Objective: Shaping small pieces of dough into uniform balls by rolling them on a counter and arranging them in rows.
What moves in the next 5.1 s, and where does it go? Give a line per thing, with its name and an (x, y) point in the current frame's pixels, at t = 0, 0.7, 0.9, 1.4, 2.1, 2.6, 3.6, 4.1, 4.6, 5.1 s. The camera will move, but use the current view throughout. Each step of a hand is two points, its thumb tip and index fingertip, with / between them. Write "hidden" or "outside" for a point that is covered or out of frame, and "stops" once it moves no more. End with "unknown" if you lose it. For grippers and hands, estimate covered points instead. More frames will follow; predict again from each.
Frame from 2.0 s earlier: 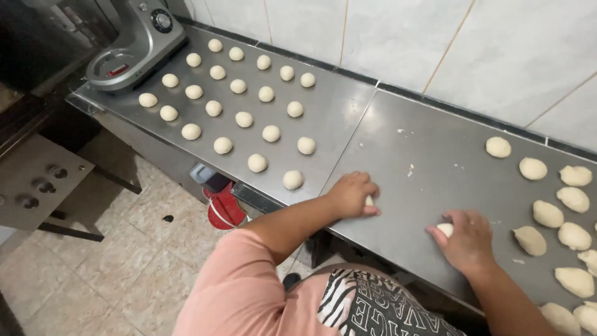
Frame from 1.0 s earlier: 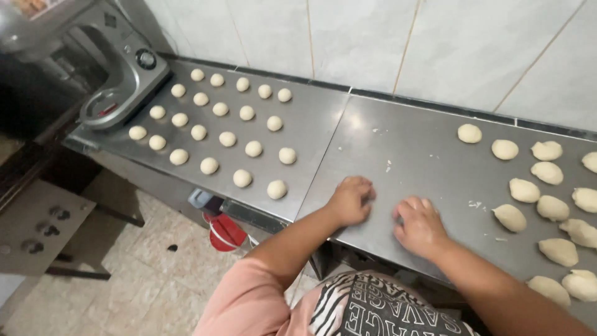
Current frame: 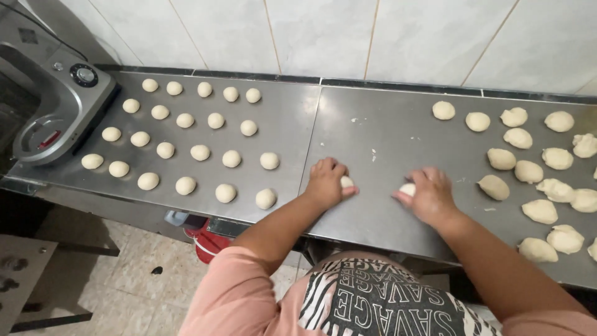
dough piece: (345, 182) (348, 170) (357, 187) (351, 161) (349, 170) (339, 174) (341, 187) (348, 171) (338, 160) (324, 175)
dough piece: (408, 190) (396, 176) (388, 186) (392, 172) (380, 176) (395, 173) (399, 198) (379, 173) (379, 169) (377, 177)
left hand: (356, 190)/(344, 175) (364, 176)/(350, 159) (371, 188)/(369, 167) (364, 163)/(355, 149) (360, 174)/(356, 159) (351, 181)/(340, 162) (345, 202)/(348, 189) (361, 176)/(356, 160) (354, 165)/(343, 146) (333, 182)/(321, 164)
right hand: (397, 196)/(409, 178) (382, 179)/(395, 161) (379, 194)/(377, 180) (378, 176)/(388, 159) (364, 180)/(371, 160) (382, 175)/(395, 160) (396, 208)/(395, 189) (366, 182)/(370, 167) (370, 177)/(378, 151) (371, 187)/(381, 164)

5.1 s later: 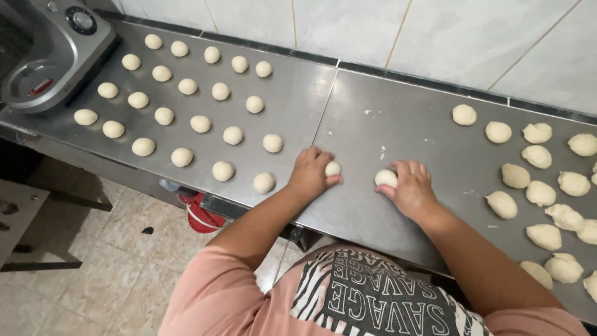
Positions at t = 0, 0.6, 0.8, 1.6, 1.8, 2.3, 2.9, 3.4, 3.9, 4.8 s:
dough piece: (332, 169) (338, 182) (326, 160) (291, 112) (301, 111) (292, 112) stops
dough piece: (386, 179) (371, 196) (346, 144) (308, 80) stops
dough piece: (464, 115) (464, 115) (464, 115) (464, 115) (464, 115) (464, 115) (428, 175) (379, 210) (349, 212) (364, 198)
dough piece: (498, 132) (498, 132) (498, 132) (498, 132) (498, 132) (498, 134) (466, 233) (409, 219) (430, 239) (403, 206)
left hand: (341, 179)/(332, 157) (333, 193)/(339, 178) (322, 171)/(328, 156) (299, 115)/(294, 102) (327, 119)/(322, 97) (457, 140)/(463, 112) (421, 186)/(431, 176) (395, 226)/(396, 204) (345, 233)/(364, 220) (384, 214)/(384, 185)
right hand: (380, 189)/(393, 167) (379, 206)/(364, 192) (346, 157)/(343, 140) (350, 94)/(362, 71) (451, 113)/(473, 97) (489, 133)/(496, 125) (459, 246)/(457, 225) (398, 222)/(401, 215) (421, 245)/(427, 236) (389, 205)/(396, 192)

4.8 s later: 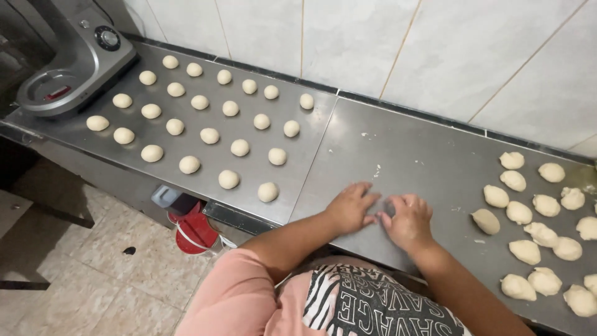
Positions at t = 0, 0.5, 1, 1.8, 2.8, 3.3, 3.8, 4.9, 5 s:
dough piece: (360, 207) (350, 223) (324, 222) (355, 214) (325, 218) (328, 199) (337, 183) (344, 190) (339, 188)
dough piece: (396, 217) (393, 236) (414, 245) (388, 229) (408, 235) (412, 223) (418, 205) (403, 202) (415, 201)
left hand: (379, 222)/(378, 195) (366, 237)/(365, 220) (330, 231)/(334, 224) (368, 220)/(367, 205) (333, 224)/(336, 215) (332, 201)/(333, 193) (346, 189)/(340, 172) (364, 202)/(356, 177) (348, 193)/(343, 174)
right hand: (383, 215)/(389, 203) (379, 237)/(384, 225) (405, 250)/(409, 240) (372, 233)/(382, 218) (399, 242)/(407, 228) (407, 230)/(415, 217) (409, 207)/(418, 187) (390, 203)/(400, 182) (405, 201)/(413, 184)

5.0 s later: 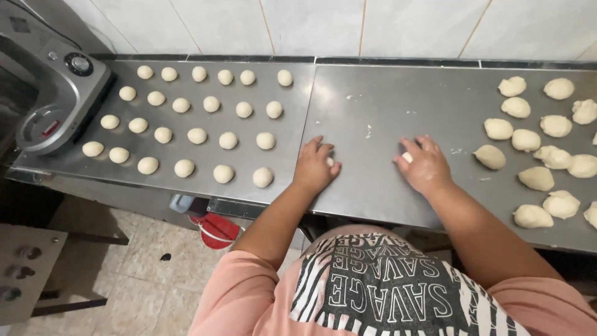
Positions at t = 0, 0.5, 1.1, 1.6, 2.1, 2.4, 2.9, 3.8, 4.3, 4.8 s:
dough piece: (329, 161) (342, 175) (346, 184) (328, 194) (330, 181) (313, 193) (309, 189) (299, 189) stops
dough piece: (408, 158) (394, 173) (393, 184) (406, 183) (408, 174) (376, 178) (305, 146) stops
dough piece: (490, 157) (490, 157) (490, 157) (490, 157) (490, 157) (490, 157) (490, 157) (490, 157) (509, 176) (386, 198)
dough piece: (533, 217) (533, 217) (533, 217) (533, 217) (533, 217) (533, 217) (533, 217) (534, 219) (524, 222) (468, 204)
left hand: (339, 164)/(330, 147) (362, 186)/(353, 159) (363, 196)/(357, 172) (340, 203)/(341, 182) (334, 188)/(333, 171) (316, 197)/(317, 185) (311, 194)/(311, 184) (478, 183)/(490, 151) (517, 186)/(515, 171) (402, 209)/(397, 193)
right hand: (398, 160)/(404, 140) (378, 177)/(383, 154) (376, 190)/(376, 169) (396, 198)/(403, 174) (400, 181)/(411, 166) (372, 186)/(371, 167) (303, 154)/(299, 138) (517, 227)/(531, 206) (515, 232)/(510, 217) (450, 217)/(457, 199)

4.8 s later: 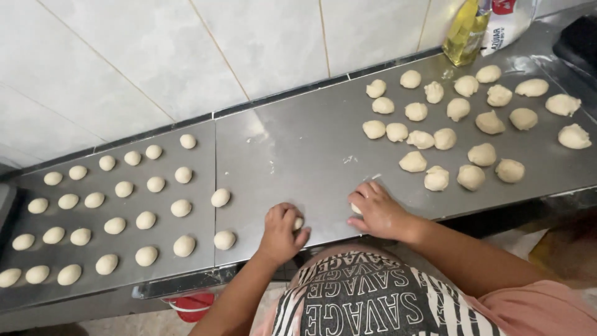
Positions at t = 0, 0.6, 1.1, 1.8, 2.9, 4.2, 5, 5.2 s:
dough piece: (297, 223) (282, 216) (276, 209) (279, 220) (264, 193) (261, 193) (267, 219) (290, 231)
dough piece: (357, 206) (359, 207) (362, 187) (359, 194) (340, 174) (352, 169) (360, 193) (345, 217)
left hand: (308, 230)/(300, 217) (287, 232)/(290, 222) (283, 207)/(283, 198) (288, 236)/(290, 221) (273, 189)/(267, 182) (272, 192)/(263, 179) (274, 219)/(274, 213) (308, 243)/(302, 222)
right hand: (349, 222)/(351, 203) (356, 212)/(358, 204) (359, 187)/(363, 181) (358, 202)/(363, 189) (339, 167)/(343, 164) (346, 158)/(345, 146) (363, 197)/(352, 183) (335, 220)/(324, 208)

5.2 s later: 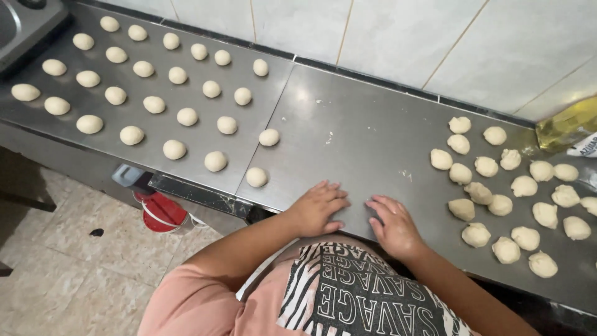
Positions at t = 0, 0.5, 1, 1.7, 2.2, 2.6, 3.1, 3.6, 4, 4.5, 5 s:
dough piece: (326, 205) (308, 190) (320, 157) (328, 160) (345, 185) (329, 176) (322, 169) (280, 106) stops
dough piece: (385, 222) (404, 208) (398, 177) (394, 172) (371, 191) (394, 197) (392, 193) (328, 88) (291, 69) (300, 68) (300, 68)
left hand: (343, 226)/(347, 204) (304, 204)/(314, 183) (339, 165)/(327, 143) (339, 164)/(332, 142) (360, 198)/(361, 176) (333, 197)/(332, 163) (319, 179)/(326, 169) (282, 113)/(286, 107) (287, 105)/(291, 108) (315, 109)/(320, 104) (439, 170)/(447, 157)
right hand: (372, 219)/(368, 204) (403, 218)/(402, 198) (389, 175)/(398, 159) (394, 160)/(401, 148) (359, 191)/(364, 171) (386, 204)/(395, 188) (390, 199)/(390, 187) (321, 94)/(330, 80) (286, 81)/(290, 64) (447, 171)/(458, 164) (449, 176)/(461, 164)

